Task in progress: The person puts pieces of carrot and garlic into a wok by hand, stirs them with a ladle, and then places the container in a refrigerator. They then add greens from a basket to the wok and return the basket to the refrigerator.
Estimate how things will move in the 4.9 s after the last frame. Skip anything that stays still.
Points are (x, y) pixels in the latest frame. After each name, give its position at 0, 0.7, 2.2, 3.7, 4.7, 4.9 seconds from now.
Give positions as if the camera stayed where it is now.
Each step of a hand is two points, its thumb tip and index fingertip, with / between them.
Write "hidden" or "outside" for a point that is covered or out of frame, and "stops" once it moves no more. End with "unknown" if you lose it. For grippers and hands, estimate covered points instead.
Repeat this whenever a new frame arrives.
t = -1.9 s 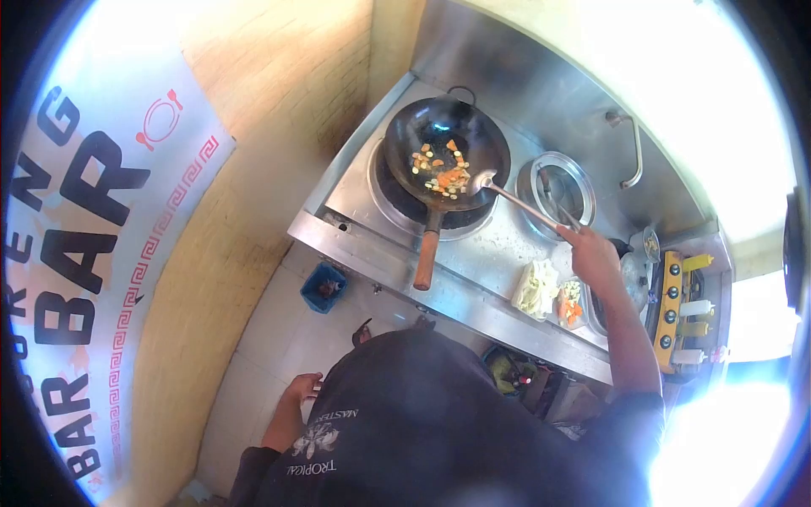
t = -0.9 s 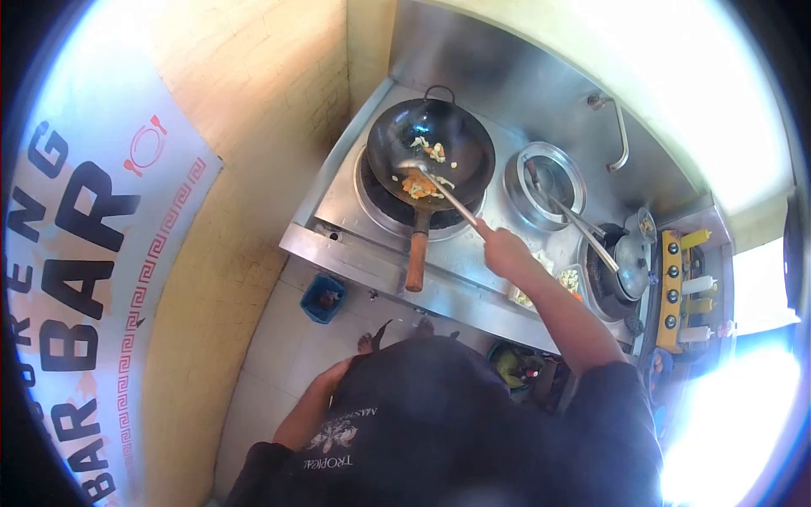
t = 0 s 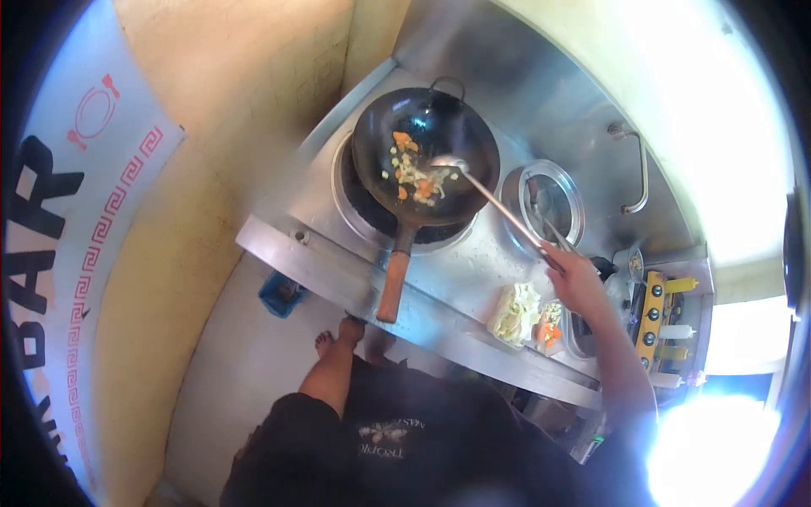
long metal ladle with wooden grip: (501, 210) (504, 232) (425, 229) stops
small plastic tub of minced garlic: hidden hidden outside (336, 308) (240, 443) (221, 490)
small white spoon: hidden hidden outside (403, 242) (285, 330) (243, 392)
left hand: (369, 316)/(361, 319) (274, 414)/(276, 419) outside (326, 318)/(333, 327) (256, 423)/(266, 419) (238, 466)/(242, 463)
right hand: (556, 268)/(546, 242) (558, 288)/(547, 264) (232, 496)/(207, 489) (465, 276)/(468, 287) (278, 391)/(288, 383) (226, 464)/(217, 450)

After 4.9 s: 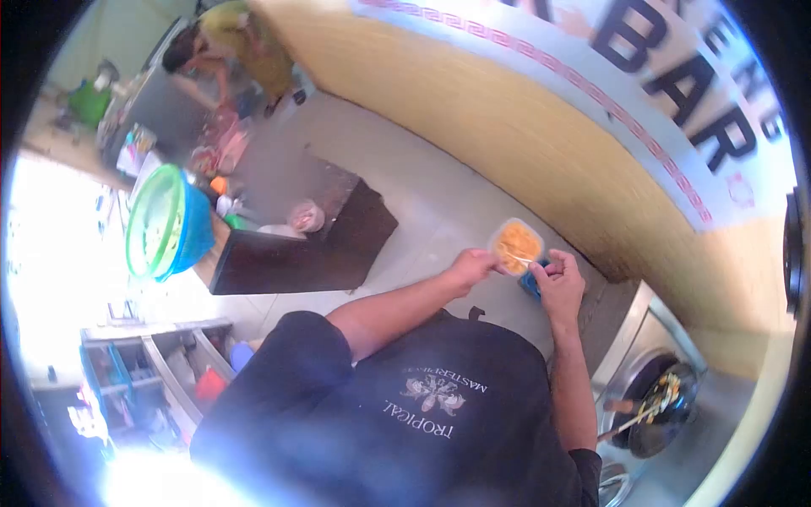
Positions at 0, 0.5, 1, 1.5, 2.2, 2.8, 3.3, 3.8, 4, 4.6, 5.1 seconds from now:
long metal ladle with wooden grip: (631, 422) (637, 416) (631, 439) (641, 439) (637, 437) (641, 432) (647, 433) (642, 432) (632, 441) (646, 433) (633, 440)
small plastic tub of minced garlic: (516, 246) (330, 187) (343, 199) hidden hidden hidden hidden hidden hidden hidden hidden
left hand: (501, 257)/(502, 263) (343, 198)/(348, 199) (410, 222)/(408, 234) (518, 332)/(501, 329) (565, 319)/(557, 312) (562, 300)/(557, 299) (578, 328)/(573, 327) (569, 367)/(564, 368) (579, 349)/(577, 354) (545, 300)/(535, 294) (550, 286)/(540, 283)
right hand: (539, 264)/(551, 257) (616, 407)/(627, 414) (610, 465)/(621, 462) (622, 469)/(632, 464) (620, 469)/(625, 465) (631, 464)/(636, 460) (634, 456)/(638, 454) (634, 462)/(636, 461) (622, 476)/(621, 474) (633, 459)/(637, 457) (617, 474)/(622, 472)

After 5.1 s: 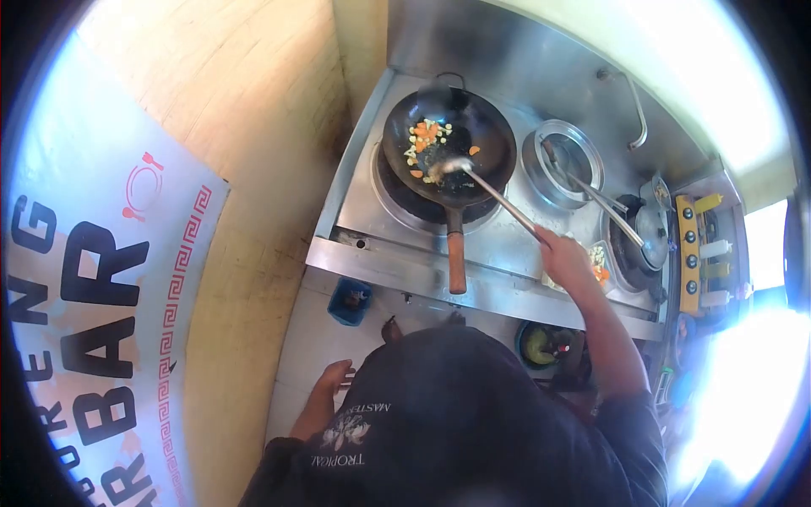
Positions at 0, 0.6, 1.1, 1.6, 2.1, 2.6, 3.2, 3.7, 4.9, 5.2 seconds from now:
long metal ladle with wooden grip: (497, 198) (481, 182) (491, 202) (490, 183) (493, 205) (493, 182) (481, 152) (532, 207) (476, 174) (515, 214)
left hand: (351, 360)/(352, 360) (371, 350)/(380, 360) (388, 306)/(399, 312) (408, 300)/(413, 304) (419, 299)/(405, 303) (317, 372)/(315, 378) (335, 346)/(333, 349) (333, 385)/(332, 387) (316, 355)/(315, 357) (331, 357)/(330, 359)
right hand: (548, 246)/(543, 229) (522, 224)/(517, 210) (542, 251)/(539, 236) (539, 231)/(535, 216) (550, 258)/(547, 239) (533, 228)/(530, 213) (515, 196)/(511, 181) (593, 249)/(584, 229) (512, 218)/(507, 201) (566, 264)/(557, 244)

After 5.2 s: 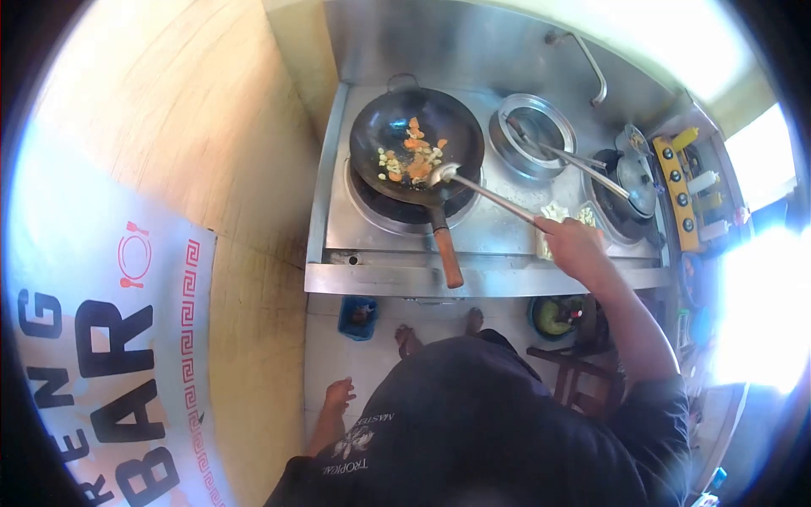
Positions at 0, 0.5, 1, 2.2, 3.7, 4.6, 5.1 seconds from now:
long metal ladle with wooden grip: (492, 198) (473, 180) (489, 215) (433, 195) (442, 206) (433, 210) (425, 211)
handful of chopped cabbage: hidden hidden (568, 242) (605, 161) hidden hidden hidden
handful of chopped cabbage: hidden hidden hidden hidden hidden (559, 223) (607, 182)
left hand: (350, 375)/(350, 377) (354, 364)/(358, 369) (503, 310)/(496, 313) (449, 237)/(447, 234) (447, 243)/(444, 241) (439, 249)/(436, 246) (434, 240)/(432, 238)
right hand: (552, 235)/(539, 217) (514, 219)/(499, 201) (571, 246)/(575, 231) (605, 156)/(604, 159) (549, 243)/(547, 224) (554, 227)/(555, 220) (604, 187)/(604, 183)

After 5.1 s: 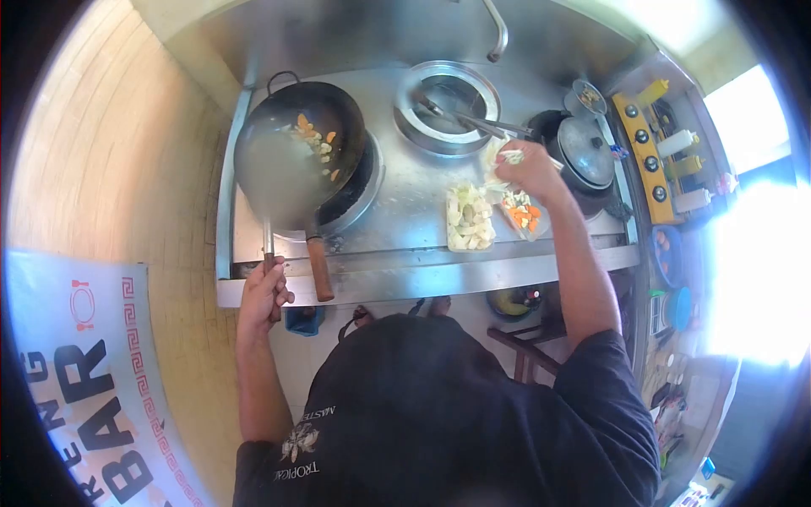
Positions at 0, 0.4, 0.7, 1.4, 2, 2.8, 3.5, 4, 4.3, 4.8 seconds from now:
long metal ladle with wooden grip: (267, 233) (250, 214) (242, 225) (267, 233) (262, 235) (264, 228) (264, 230) (253, 226) (233, 213) (229, 220)
handful of chopped cabbage: (502, 160) (336, 91) (285, 159) hidden hidden hidden hidden hidden hidden hidden
handful of chopped cabbage: hidden hidden hidden hidden hidden (451, 203) (459, 202) (480, 180) (336, 113) (343, 122)
left hand: (279, 262)/(283, 258) (264, 264)/(267, 260) (257, 275)/(262, 271) (274, 263)/(279, 256) (274, 276)/(277, 269) (275, 275)/(278, 269) (274, 272)/(276, 265) (264, 267)/(269, 262) (248, 261)/(251, 258) (245, 271)/(250, 266)
right hand: (499, 167)/(500, 161) (337, 91)/(338, 81) (303, 138)/(300, 125) (456, 227)/(454, 212) (459, 221)/(456, 216) (447, 205)/(451, 195) (449, 215)/(448, 205) (470, 183)/(471, 182) (327, 111)/(332, 101) (357, 105)/(361, 103)

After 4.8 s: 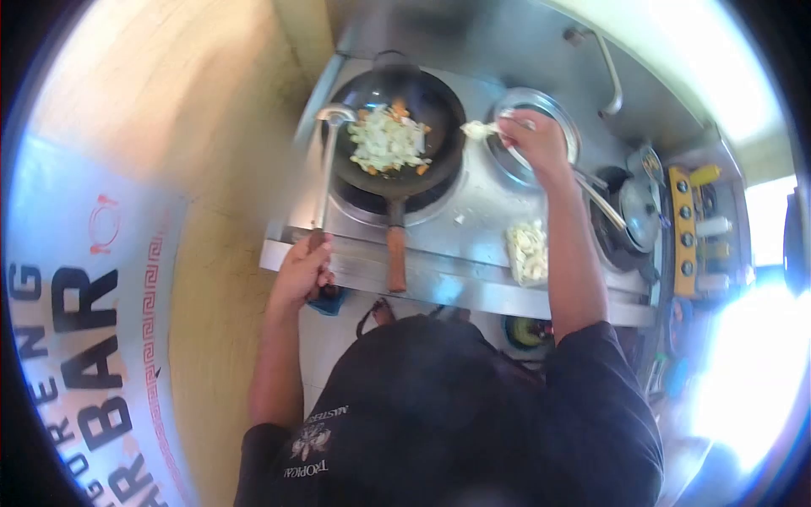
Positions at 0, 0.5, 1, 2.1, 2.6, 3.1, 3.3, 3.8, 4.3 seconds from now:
long metal ladle with wooden grip: (324, 184) (352, 198) (361, 181) (434, 213) (431, 205) (403, 172) (417, 164) (421, 173) (418, 137)
left hand: (330, 242)/(333, 238) (353, 235)/(354, 230) (352, 248)/(355, 242) (463, 242)/(465, 249) (382, 337)/(389, 332) (377, 282)/(395, 287) (392, 246)/(410, 250) (383, 260)/(395, 262) (379, 334)/(376, 327)
right hand: (502, 120)/(502, 118) (501, 232)/(504, 220) (509, 225)/(509, 219) (487, 244)/(476, 240) (470, 258)/(470, 236) (439, 212)/(434, 187) (454, 211)/(455, 186) (466, 211)/(459, 203) (453, 190)/(453, 169)

